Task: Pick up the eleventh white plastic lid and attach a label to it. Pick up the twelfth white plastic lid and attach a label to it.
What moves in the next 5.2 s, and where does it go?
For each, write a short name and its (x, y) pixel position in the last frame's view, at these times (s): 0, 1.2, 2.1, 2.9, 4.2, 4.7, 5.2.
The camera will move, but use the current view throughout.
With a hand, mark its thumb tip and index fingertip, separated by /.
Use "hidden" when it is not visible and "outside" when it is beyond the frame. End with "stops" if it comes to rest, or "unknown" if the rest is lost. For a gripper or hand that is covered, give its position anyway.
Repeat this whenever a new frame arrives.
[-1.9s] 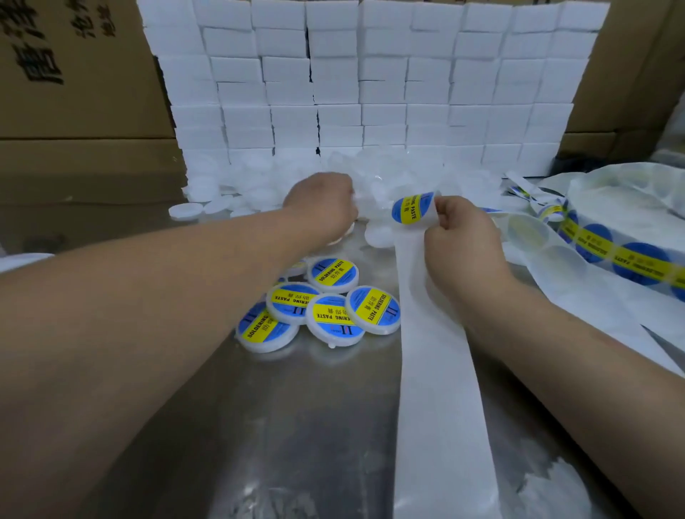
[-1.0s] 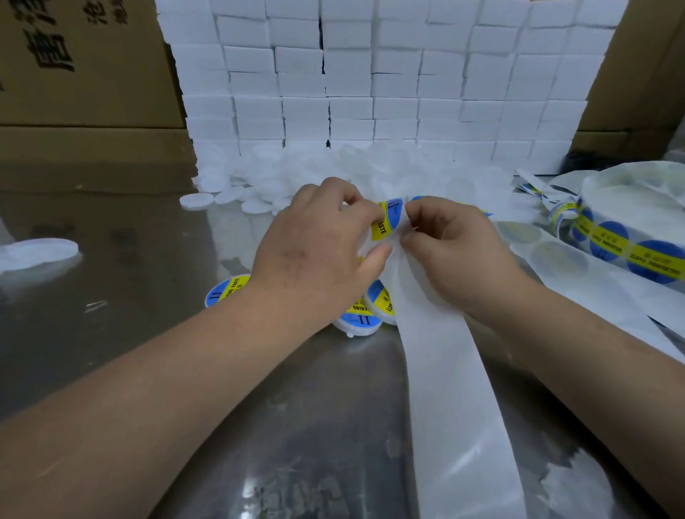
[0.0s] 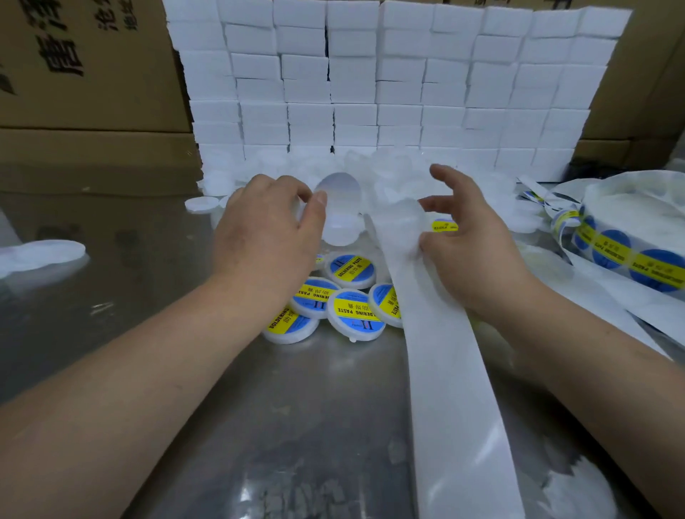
white plastic lid: hidden (323, 214) (347, 239) (352, 244) (354, 239) (337, 266) (346, 295)
round blue and yellow label: (339, 196) (389, 225) (352, 250) (355, 246) (356, 239) (339, 266) (346, 292)
long white label backing strip: (444, 348) (448, 356) (449, 364) (449, 366) (438, 362) (429, 357) (390, 348)
left hand: (316, 182)/(307, 189) (377, 233)/(332, 198) (343, 188)/(373, 189) (377, 229)/(383, 201) (363, 199)/(369, 198) (337, 212)/(338, 239) (358, 193)/(357, 244)
right hand: (426, 232)/(421, 157) (402, 213)/(400, 251) (368, 245)/(370, 257) (374, 236)/(380, 268) (386, 208)/(389, 257) (395, 215)/(387, 247) (394, 241)/(380, 237)

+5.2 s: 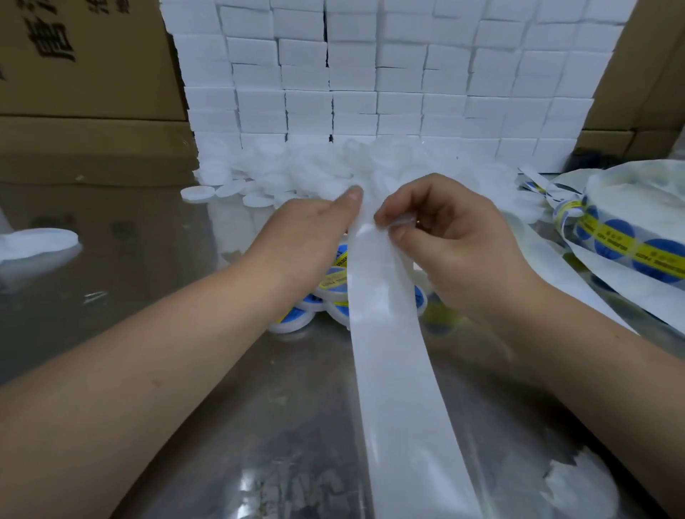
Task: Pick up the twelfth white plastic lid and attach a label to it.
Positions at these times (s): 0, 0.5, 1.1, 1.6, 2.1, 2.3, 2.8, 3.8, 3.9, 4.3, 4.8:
white plastic lid: hidden hidden hidden hidden hidden hidden hidden (348, 224) (347, 230) (341, 226) (333, 220)
round blue and yellow label: hidden (416, 183) (406, 190) (423, 178) (432, 185) (448, 196) (424, 208) (386, 204) (383, 211) (371, 202) (350, 182)
long white label backing strip: (390, 337) (370, 326) (384, 342) (353, 331) (441, 335) (445, 338) (439, 337) (424, 350) (425, 351) (435, 353) (445, 346)
left hand: (357, 179)/(356, 232) (356, 173)/(358, 208) (409, 266)/(402, 263) (376, 190)/(387, 206) (372, 213)/(362, 238) (316, 178)/(333, 189) (348, 233)/(334, 217) (375, 212)/(380, 200) (385, 222)/(381, 205) (360, 192)/(352, 214) (336, 163)/(331, 205)
right hand: (394, 228)/(380, 222) (439, 167)/(421, 242) (411, 190)/(411, 211) (427, 200)/(421, 188) (431, 211)/(420, 165) (450, 219)/(430, 181) (428, 223)/(414, 185) (387, 220)/(382, 236) (386, 221)/(376, 237) (402, 234)/(371, 241) (444, 214)/(402, 181)

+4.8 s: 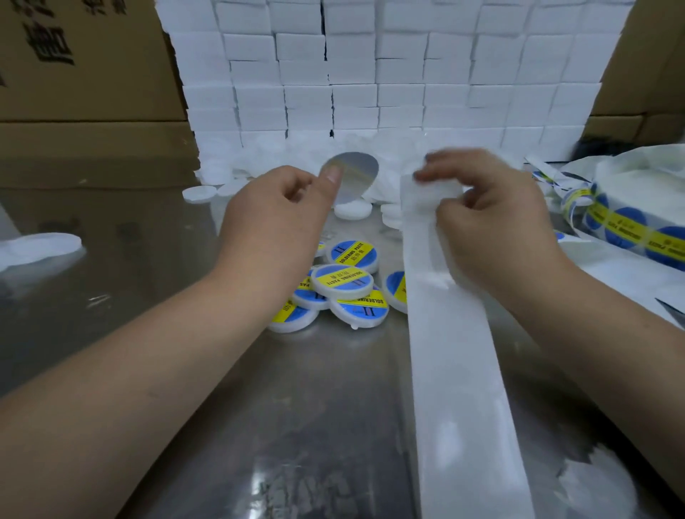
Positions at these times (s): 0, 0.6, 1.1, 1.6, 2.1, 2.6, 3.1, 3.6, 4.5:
white plastic lid: (334, 217) (324, 210) (327, 205) (343, 216) (347, 217) (349, 219) (348, 219) (367, 233) (325, 258)
round blue and yellow label: (350, 177) (385, 201) (364, 219) (350, 221) (352, 223) (354, 223) (351, 222) (368, 232) (325, 255)
long white label backing strip: (452, 342) (454, 355) (454, 355) (467, 362) (461, 362) (461, 362) (448, 357) (438, 356) (383, 346)
left hand: (336, 158)/(331, 201) (384, 217)/(348, 191) (314, 158)/(343, 153) (341, 174)/(364, 171) (374, 203)/(372, 172) (376, 208)/(379, 178) (368, 206)/(383, 181) (376, 194)/(385, 196) (326, 177)/(338, 209)
right hand: (447, 207)/(404, 174) (407, 194)/(400, 218) (382, 212)/(382, 235) (369, 227)/(360, 231) (372, 229)/(360, 232) (376, 229)/(362, 234) (376, 223)/(366, 241) (369, 213)/(391, 243) (395, 234)/(369, 198)

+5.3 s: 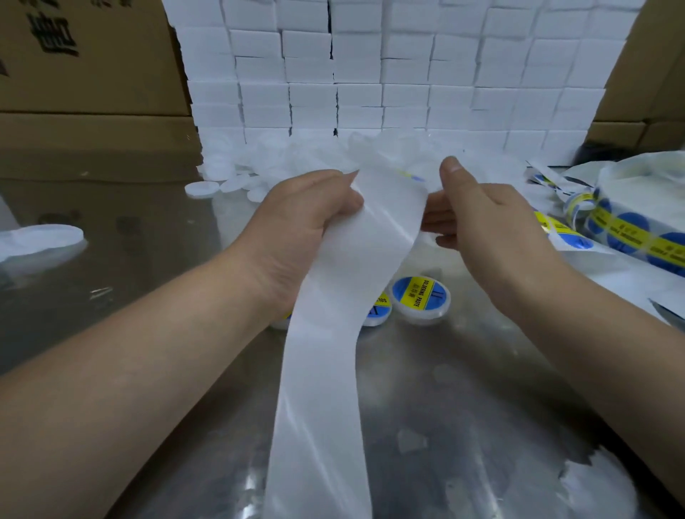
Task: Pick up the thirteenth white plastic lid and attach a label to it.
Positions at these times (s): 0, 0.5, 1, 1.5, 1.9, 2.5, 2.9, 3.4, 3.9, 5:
white plastic lid: hidden hidden hidden hidden hidden hidden (370, 123) (358, 208) (348, 223) hidden
round blue and yellow label: (411, 177) (447, 176) (448, 200) (443, 197) (439, 199) (436, 199) (428, 194) (409, 184) (386, 209) (360, 190)
long white label backing strip: (323, 337) (467, 338) (454, 322) (449, 314) (446, 314) (441, 315) (440, 324) (438, 328) (438, 337) (464, 345)
left hand: (365, 206)/(350, 224) (440, 259)/(425, 280) (330, 177)/(349, 152) (366, 184)/(373, 181) (376, 187)/(396, 164) (381, 166)/(370, 161) (386, 125)/(362, 124) (357, 181)/(377, 200) (406, 229)/(394, 213) (334, 164)/(325, 228)
right hand: (443, 156)/(407, 217) (444, 183)/(440, 155) (461, 212)/(462, 153) (450, 215)/(442, 169) (449, 218)/(442, 174) (446, 214)/(437, 173) (434, 203)/(424, 212) (418, 220)/(392, 200) (408, 228)/(386, 230) (413, 224)/(388, 227)

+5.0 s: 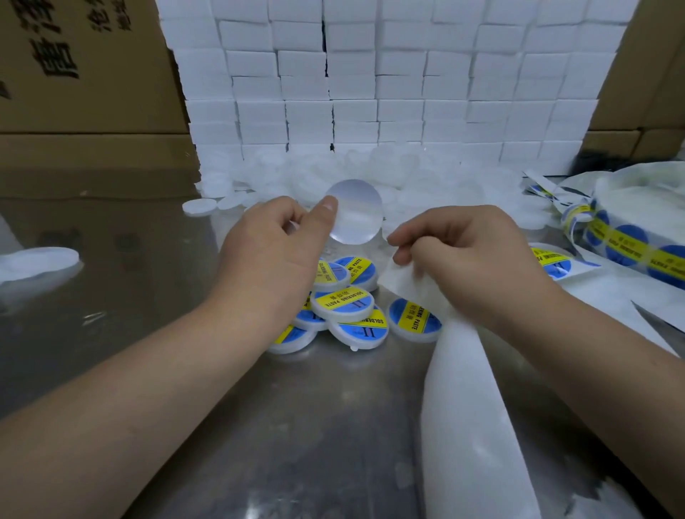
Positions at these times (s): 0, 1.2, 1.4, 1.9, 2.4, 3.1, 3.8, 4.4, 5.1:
white plastic lid: hidden (315, 225) (325, 230) (351, 249) (352, 247) (354, 249) (343, 228) (354, 257) (325, 254)
round blue and yellow label: (353, 212) (374, 224) (366, 235) (358, 247) (360, 246) (358, 251) (346, 231) (354, 257) (326, 252)
long white label backing strip: (462, 369) (434, 365) (421, 369) (426, 377) (426, 379) (429, 376) (435, 373) (443, 373) (434, 363)
left hand: (327, 187)/(318, 251) (298, 180)/(311, 168) (327, 198)/(344, 166) (366, 236)/(378, 194) (376, 233)/(382, 197) (373, 236)/(383, 199) (360, 209)/(362, 166) (362, 216)/(377, 212) (309, 196)/(335, 220)
right hand: (408, 245)/(382, 249) (393, 227)/(401, 239) (383, 236)/(396, 252) (378, 240)/(388, 261) (379, 235)/(393, 266) (376, 237)/(388, 262) (379, 212)/(400, 266) (357, 253)/(388, 285) (384, 239)/(377, 242)

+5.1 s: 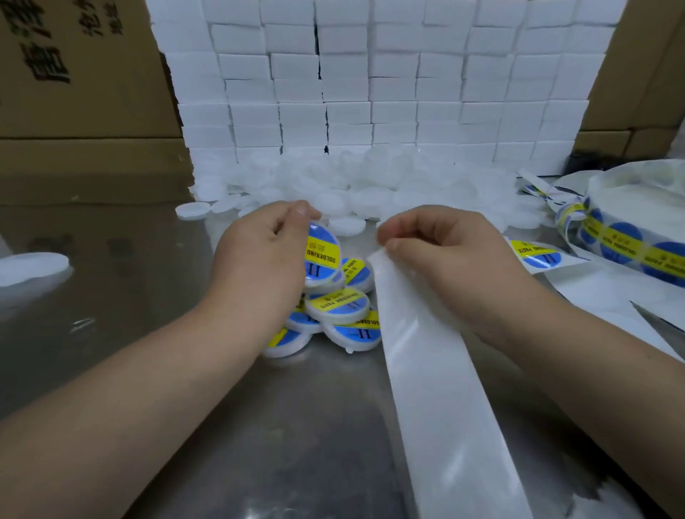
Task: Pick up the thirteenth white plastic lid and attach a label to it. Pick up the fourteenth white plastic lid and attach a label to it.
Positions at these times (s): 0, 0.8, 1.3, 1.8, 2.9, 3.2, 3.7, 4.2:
white plastic lid: (319, 255) (359, 305) stops
white plastic lid: hidden hidden hidden hidden hidden hidden (337, 169) (315, 240)
round blue and yellow label: (320, 254) (359, 303) stops
round blue and yellow label: hidden hidden hidden (419, 202) (430, 213) (414, 222) (407, 206) (395, 215)
long white label backing strip: (430, 364) (428, 353) (386, 340) (416, 332) (443, 335) (437, 336) (431, 340) (430, 349)
left hand: (302, 197)/(329, 220) (347, 208)/(358, 190) (344, 196)/(347, 179) (384, 255)/(394, 235) (339, 211)/(344, 201) (344, 230)/(338, 214) (322, 162)/(321, 164) (297, 176)/(330, 210)
right hand: (378, 239)/(371, 242) (377, 254)/(364, 216) (414, 191)/(399, 234) (440, 158)/(380, 198) (427, 219)/(411, 192) (428, 249)/(413, 172) (414, 232)/(399, 217) (410, 242)/(389, 228)

